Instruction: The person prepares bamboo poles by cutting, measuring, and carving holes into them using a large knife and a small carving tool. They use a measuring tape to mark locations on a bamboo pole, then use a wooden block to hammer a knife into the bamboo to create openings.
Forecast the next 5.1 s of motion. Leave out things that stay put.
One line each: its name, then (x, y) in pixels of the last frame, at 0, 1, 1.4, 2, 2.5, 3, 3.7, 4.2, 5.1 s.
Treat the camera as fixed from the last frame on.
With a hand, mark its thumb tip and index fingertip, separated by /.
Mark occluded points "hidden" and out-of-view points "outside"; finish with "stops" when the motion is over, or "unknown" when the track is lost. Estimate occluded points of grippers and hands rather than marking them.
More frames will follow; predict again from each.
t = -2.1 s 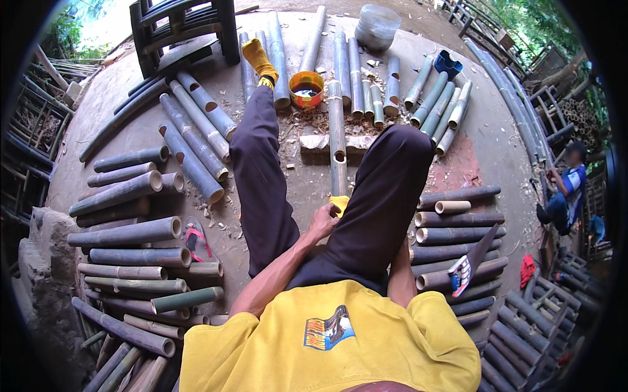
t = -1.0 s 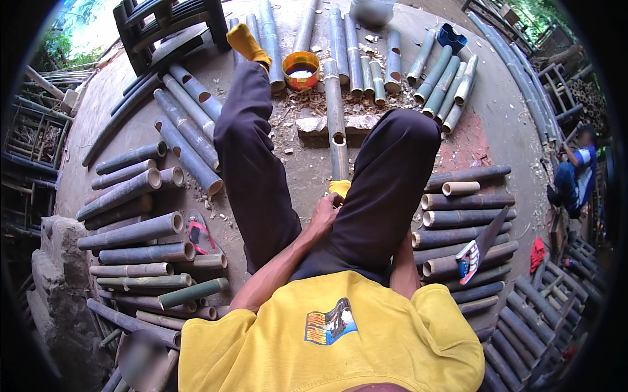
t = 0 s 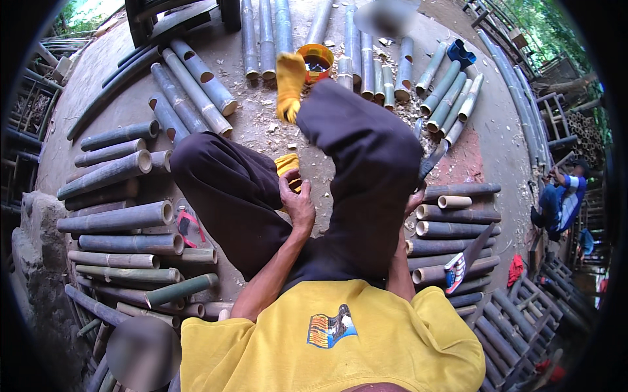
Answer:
curved knife with black wrapped handle: (425, 165) (418, 139) (325, 58) (392, 112) (369, 171) (365, 165) (362, 155) (363, 166) (363, 159)
left hand: (306, 182)/(297, 173) (315, 198)/(308, 188) (312, 209)/(305, 202) (326, 189)/(321, 181) (356, 170)/(353, 170) (360, 156)/(369, 161) (356, 148)/(365, 153) (359, 155)/(367, 161) (369, 164)/(368, 170)
right hand: (401, 178)/(412, 175) (408, 155)/(424, 146) (336, 72)/(338, 65) (383, 116)/(385, 108) (371, 184)/(367, 157) (384, 170)/(363, 156) (373, 157)/(366, 149) (371, 171)/(362, 163) (364, 163)/(363, 163)

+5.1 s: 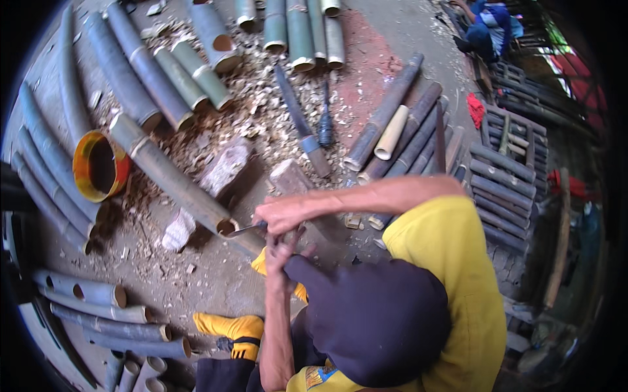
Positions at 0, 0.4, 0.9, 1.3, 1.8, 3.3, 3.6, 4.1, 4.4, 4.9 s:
curved knife with black wrapped handle: (253, 227) (239, 252) (188, 265) (206, 280) (242, 293) (252, 289) (202, 285) (186, 260) (259, 281) (193, 277)
left hand: (270, 245)/(269, 223) (236, 292)/(219, 279) (171, 282)/(165, 274) (204, 300)/(196, 288) (257, 300)/(248, 297) (270, 294)/(256, 289) (205, 308)/(195, 295) (166, 278)/(167, 269) (275, 291)/(262, 286) (188, 298)/(180, 287)
right hand: (260, 233)/(257, 226) (241, 268)/(222, 263) (196, 268)/(179, 262) (217, 278)/(197, 279) (235, 287)/(240, 281) (245, 280)/(248, 276) (210, 275)/(193, 277) (196, 266)/(178, 255) (256, 275)/(252, 276) (204, 269)/(186, 267)

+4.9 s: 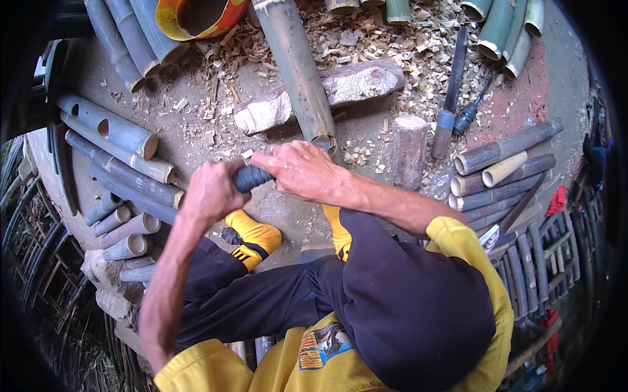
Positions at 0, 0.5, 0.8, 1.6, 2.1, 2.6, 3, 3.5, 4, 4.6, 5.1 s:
curved knife with black wrapped handle: (263, 172) (267, 192) (360, 159) (377, 133) (362, 161) (344, 185) (334, 78) (360, 92) (365, 117) stops
short green bamboo piece: (372, 3) (372, 3) (372, 3) (372, 3) (372, 3) (372, 3) (372, 3) (372, 3) (372, 3) (372, 3) (331, 118)
left hand: (242, 191)/(240, 174) (258, 201)/(249, 189) (356, 236)/(338, 181) (335, 139)/(353, 125) (363, 149)/(377, 152) (348, 157)/(354, 167) (318, 123)/(338, 109) (339, 146)/(342, 144) (299, 166)/(299, 159) (312, 145)/(311, 139) (335, 71)/(343, 63)
right hand: (281, 173)/(263, 160) (297, 190)/(270, 165) (353, 172)/(353, 132) (369, 144)/(348, 124) (386, 164)/(366, 147) (356, 185)/(352, 166) (340, 111)/(338, 105) (367, 101)/(383, 67) (394, 108)/(409, 95) outside (373, 200)/(373, 162)

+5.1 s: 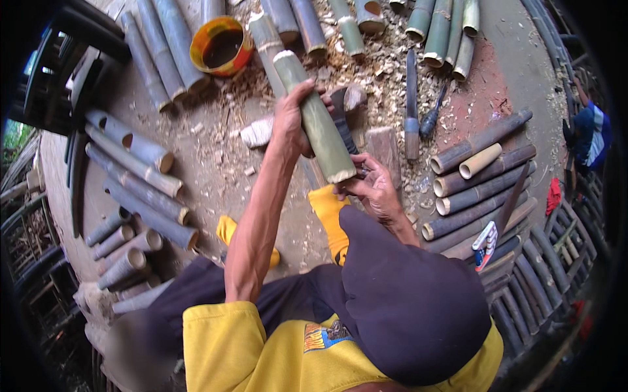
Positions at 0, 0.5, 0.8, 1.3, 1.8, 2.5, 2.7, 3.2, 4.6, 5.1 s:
curved knife with black wrapped handle: (341, 122) (341, 122) (341, 122) (341, 122) (341, 122) (341, 122) (341, 122) (341, 122) (358, 106) (238, 30)
short green bamboo piece: (315, 118) (298, 123) (291, 128) (340, 182) (338, 157) (347, 146) (345, 144) (344, 141) (324, 163) (329, 157)
wooden block mallet: (384, 157) (384, 157) (384, 157) (384, 157) (384, 157) (392, 184) (468, 145) (497, 110) (370, 172) (370, 172)
left hand: (315, 82)/(322, 83) (285, 93)/(295, 91) (273, 95)/(271, 91) (372, 198)/(364, 190) (359, 161)/(344, 148) (380, 148)/(365, 134) (377, 147)/(362, 130) (377, 145)/(362, 126) (356, 181)/(355, 173) (356, 174)/(349, 164)
right hand: (354, 177)/(351, 152) (343, 167)/(326, 161) (332, 176)/(330, 153) (325, 162)/(326, 142) (421, 98)/(399, 66) (411, 199)/(424, 178) (417, 214)/(431, 194) (418, 235)/(433, 215) (353, 134)/(365, 116) (246, 37)/(252, 35)

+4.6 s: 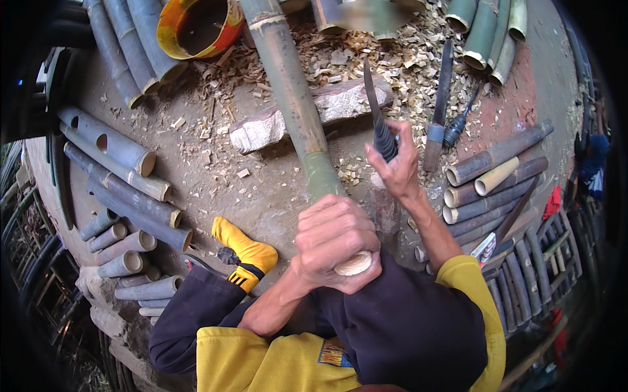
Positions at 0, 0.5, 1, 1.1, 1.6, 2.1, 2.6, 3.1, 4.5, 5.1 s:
curved knife with black wrapped handle: (379, 118) (206, 3) outside (345, 3) (282, 208) (251, 176) (307, 235) (260, 206) (313, 233) (262, 192)
short green bamboo piece: (334, 211) (341, 199) (197, 179) (185, 152) (167, 145) stops
left hand: (372, 244)/(373, 241) (374, 239)/(368, 235) (183, 167)/(145, 160) (245, 177)/(198, 136) (252, 252)/(246, 226) (227, 193)/(233, 172) (315, 253)/(299, 232) (257, 223)/(248, 203) (321, 244)/(309, 230) (243, 209)/(243, 193)
right hand: (366, 146)/(384, 124) (220, 12)/(230, 7) (320, 1)/outside (366, 42)/(350, 28) (285, 227)/(257, 211) (268, 191)/(249, 169) (315, 230)/(306, 227) (278, 202)/(257, 198) (318, 227)/(313, 223) (273, 193)/(253, 182)

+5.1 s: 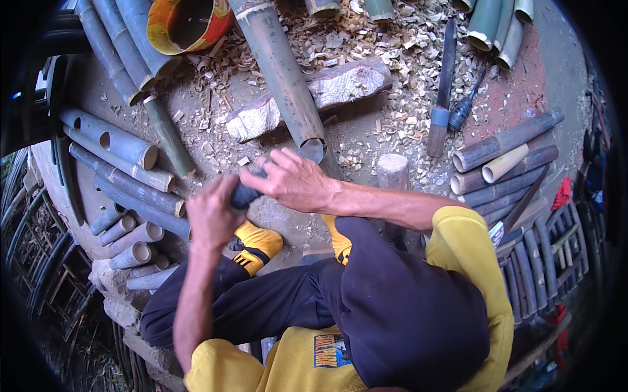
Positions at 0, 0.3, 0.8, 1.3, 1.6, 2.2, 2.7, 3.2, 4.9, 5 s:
curved knife with black wrapped handle: (260, 180) (263, 121) (345, 144) (367, 163) (366, 182) (366, 138) (375, 157) (427, 59) (298, 283) (298, 283)
short green bamboo piece: (169, 135) (169, 135) (169, 135) (169, 135) (169, 135) (169, 135) (169, 135) (188, 138) (307, 232) (279, 237)
left hand: (242, 197)/(242, 182) (228, 130)/(235, 117) (358, 237)/(335, 189) (352, 156)/(373, 152) (350, 168)/(366, 176) (346, 142)/(358, 136) (241, 154)/(230, 148) (210, 146)/(210, 134) (379, 199)/(360, 187) (383, 191)/(359, 170)
right hand: (272, 180)/(251, 170) (272, 136)/(263, 116) (340, 195)/(340, 139) (385, 180)/(353, 152) (369, 197)/(348, 166) (372, 145)/(356, 127) (383, 160)/(379, 146) (407, 70)/(425, 53) (447, 350)/(474, 289) (388, 196)/(356, 110)

